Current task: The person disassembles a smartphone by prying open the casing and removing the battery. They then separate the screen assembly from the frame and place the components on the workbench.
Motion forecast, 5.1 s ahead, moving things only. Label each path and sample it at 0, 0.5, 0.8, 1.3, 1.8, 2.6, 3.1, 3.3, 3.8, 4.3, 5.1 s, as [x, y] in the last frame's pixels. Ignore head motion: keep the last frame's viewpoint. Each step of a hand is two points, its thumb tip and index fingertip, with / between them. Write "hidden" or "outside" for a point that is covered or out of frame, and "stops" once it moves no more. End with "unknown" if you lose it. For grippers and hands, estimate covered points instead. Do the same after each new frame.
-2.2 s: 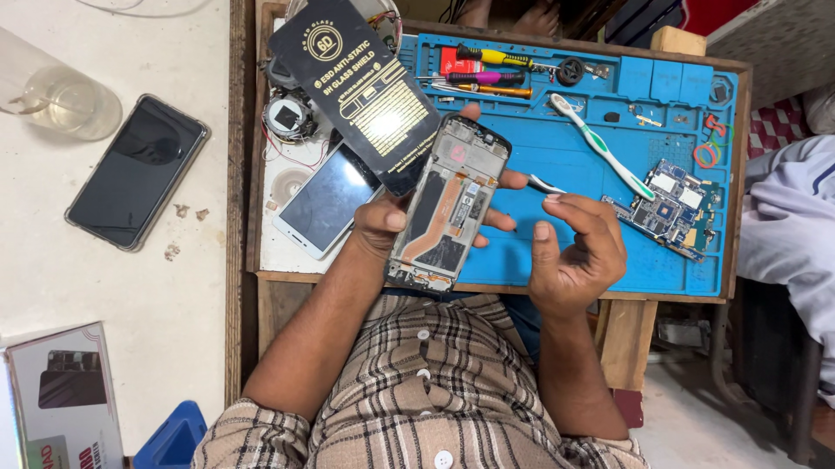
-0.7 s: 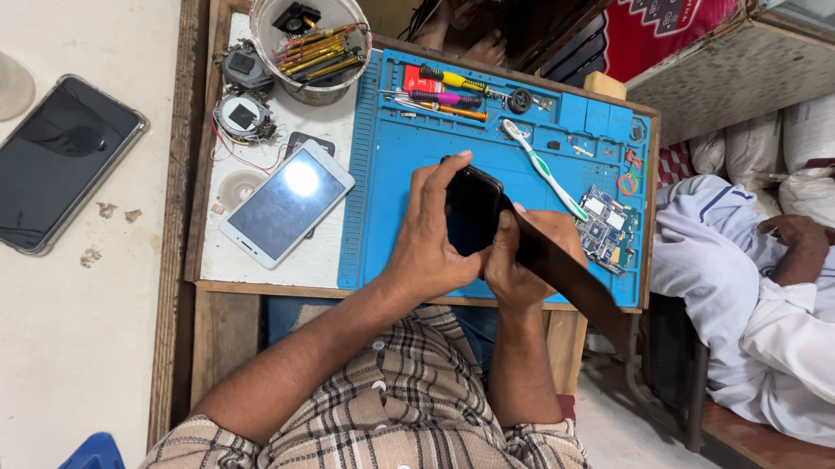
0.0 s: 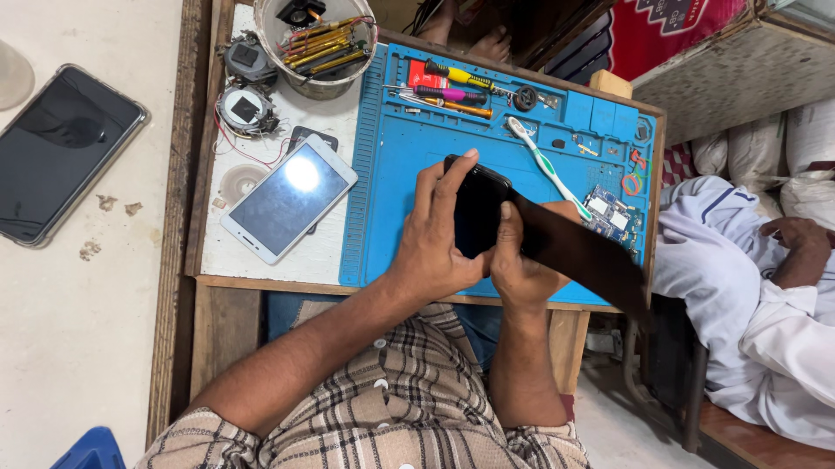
black glass shield card with gold print: [579, 254] [591, 242] [610, 251] [597, 279] [598, 279] [577, 272] [560, 277] [557, 280] [548, 285] [544, 285] [585, 299]
left hand: [497, 241]/[466, 152] [503, 245]/[470, 153] [503, 246]/[471, 153] [501, 242]/[453, 135] [503, 247]/[458, 144] [496, 246]/[456, 144] [496, 244]/[457, 145] [498, 244]/[457, 145] [495, 248]/[457, 146] [496, 247]/[456, 148] [492, 256]/[482, 158]
right hand: [506, 203]/[515, 209] [510, 200]/[528, 198] [515, 216]/[554, 204] [510, 222]/[518, 220] [514, 220]/[520, 221] [524, 234]/[536, 239] [513, 231]/[526, 241] [511, 231]/[522, 238] [509, 233]/[518, 239] [506, 231]/[518, 238] [531, 247]/[540, 241]

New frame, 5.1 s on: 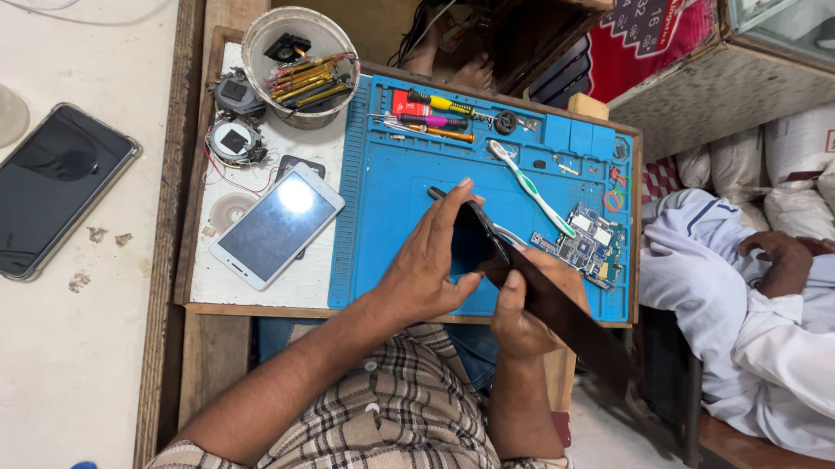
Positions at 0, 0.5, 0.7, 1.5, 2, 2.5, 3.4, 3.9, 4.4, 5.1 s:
black glass shield card with gold print: [569, 317] [593, 316] [592, 319] [559, 248] [542, 196] [531, 186] [623, 214] [555, 205] [581, 165] [554, 172]
left hand: [480, 275]/[464, 182] [482, 272]/[472, 195] [482, 273]/[474, 198] [492, 270]/[478, 196] [490, 269]/[481, 194] [497, 271]/[483, 192] [478, 265]/[495, 201] [484, 256]/[509, 224] [468, 265]/[486, 209] [470, 259]/[480, 205]
right hand: [515, 266]/[523, 261] [518, 252]/[514, 240] [521, 255]/[515, 248] [517, 225]/[524, 217] [510, 216]/[524, 206] [506, 215]/[516, 206] [545, 229]/[551, 223] [536, 232]/[547, 231] [567, 231]/[577, 235] [545, 228]/[561, 241]

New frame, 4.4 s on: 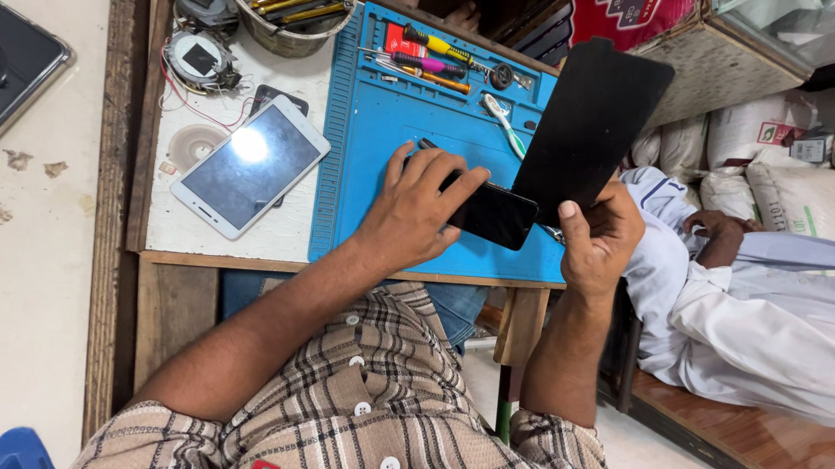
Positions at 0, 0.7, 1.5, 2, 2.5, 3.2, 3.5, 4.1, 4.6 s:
opened smartphone with black screen and metal frame: [478, 206] [475, 202] [478, 200] [480, 196] [480, 202] [442, 180] [422, 151] [436, 164] [414, 181]
black glass shield card with gold print: [591, 128] [557, 136] [522, 135] [516, 125] [502, 120] [514, 150] [519, 133] [539, 169] [516, 172]
left hand: [457, 231]/[482, 172] [459, 225]/[475, 169] [466, 223]/[463, 159] [465, 222]/[465, 142] [464, 230]/[454, 119] [407, 150]/[481, 169] [367, 107]/[457, 131] [391, 121]/[460, 139] [370, 95]/[450, 125]
right hand: [565, 198]/[574, 203] [539, 196]/[554, 209] [533, 182]/[544, 194] [527, 176]/[535, 179] [521, 172]/[526, 179] [535, 169]/[524, 182] [498, 189]/[485, 184] [484, 157]/[479, 153] [458, 171]/[455, 169]

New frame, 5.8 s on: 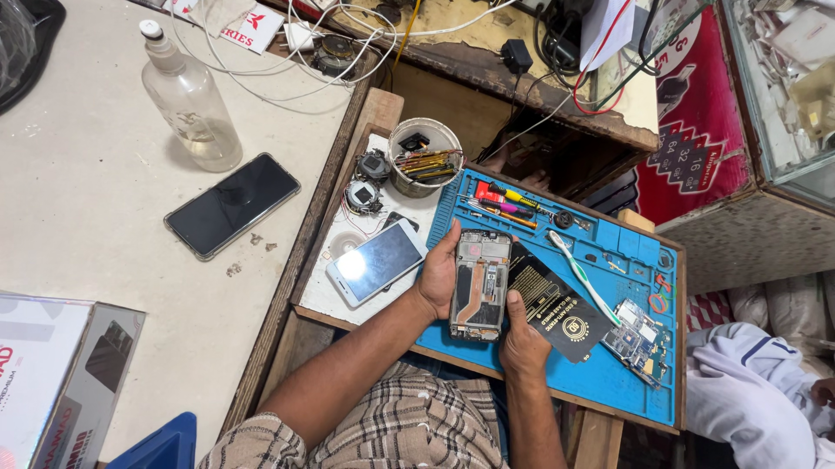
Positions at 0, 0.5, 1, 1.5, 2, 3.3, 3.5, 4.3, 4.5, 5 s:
black glass shield card with gold print: [553, 305] [556, 317] [554, 314] [558, 323] [560, 325] [570, 298] stops
left hand: [455, 220]/[509, 239] [446, 217]/[508, 238] [438, 216]/[501, 234] [440, 219]/[502, 237] [440, 220]/[503, 240] [439, 232]/[500, 240] [438, 233]/[501, 241] [433, 229]/[501, 240] stops
right hand: [513, 296]/[520, 280] [517, 310]/[520, 293] [516, 308]/[527, 288] [512, 312]/[525, 289] [511, 317]/[525, 287] [495, 287]/[503, 280] [498, 291]/[501, 285] [479, 321]/[481, 319] [476, 322]/[478, 320] [447, 329]/[507, 292]

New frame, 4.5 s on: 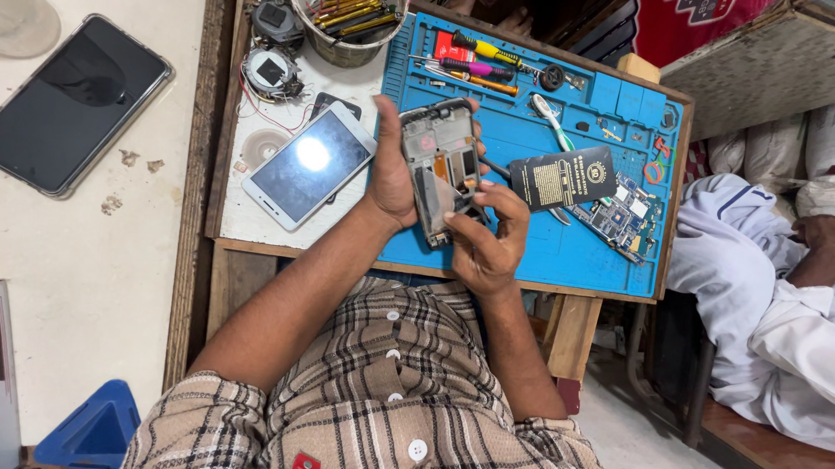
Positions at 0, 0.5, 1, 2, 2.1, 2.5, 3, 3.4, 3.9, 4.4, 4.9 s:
opened smartphone with black screen and metal frame: [444, 172] [441, 167] [451, 172] [490, 172] [493, 172] [511, 169] [509, 167] [481, 167] [483, 174] [482, 173] [458, 157]
left hand: [372, 104]/[473, 108] [376, 108]/[466, 100] [411, 159]/[471, 106] [488, 195]/[495, 144] [488, 193]/[496, 155] [481, 192]/[496, 153] [487, 198]/[490, 144] [497, 188]/[501, 147] [501, 203]/[512, 162] [499, 201]/[495, 131] [488, 176]/[481, 125]
right hand: [447, 221]/[450, 219] [413, 235]/[485, 183] [425, 225]/[482, 166] [451, 225]/[512, 174] [455, 226]/[513, 176] [496, 234]/[518, 178] [493, 226]/[531, 175] [440, 237]/[511, 177] [497, 215]/[508, 205] [488, 213]/[501, 200] [480, 204]/[509, 192]

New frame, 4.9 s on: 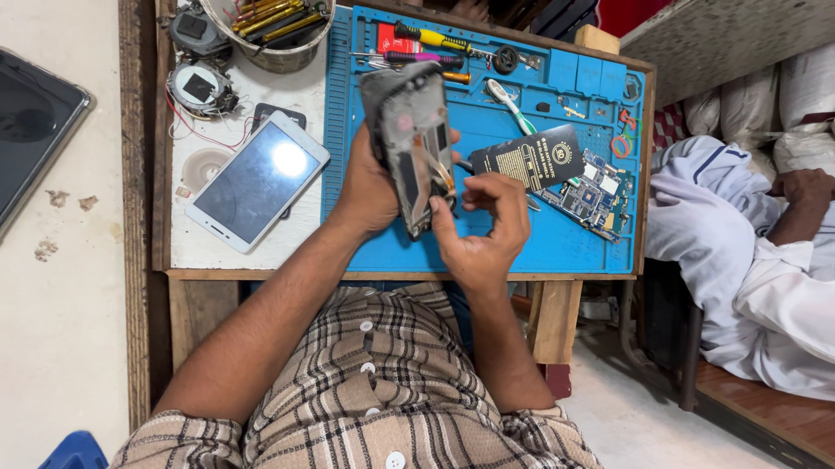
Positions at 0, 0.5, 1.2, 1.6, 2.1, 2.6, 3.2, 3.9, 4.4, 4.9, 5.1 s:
opened smartphone with black screen and metal frame: [411, 150] [403, 145] [379, 159] [381, 160] [435, 171] [405, 149] [414, 148] [400, 154] [395, 155] [379, 147] [383, 146]
left hand: [444, 167]/[432, 113] [431, 149]/[429, 117] [399, 135]/[412, 118] [406, 145]/[416, 121] [393, 188]/[447, 112] [367, 182]/[429, 90] [357, 146]/[441, 129] [347, 161]/[433, 128] [343, 162]/[429, 133] [314, 152]/[405, 109] [319, 150]/[408, 108]
right hand: [439, 197]/[466, 182] [442, 187]/[453, 172] [446, 181]/[454, 171] [451, 195]/[455, 183] [495, 173]/[494, 170] [455, 182]/[462, 173] [429, 190]/[432, 183] [413, 200]/[418, 196] [409, 203]/[410, 201] [412, 207]/[450, 183] [420, 195]/[444, 175]

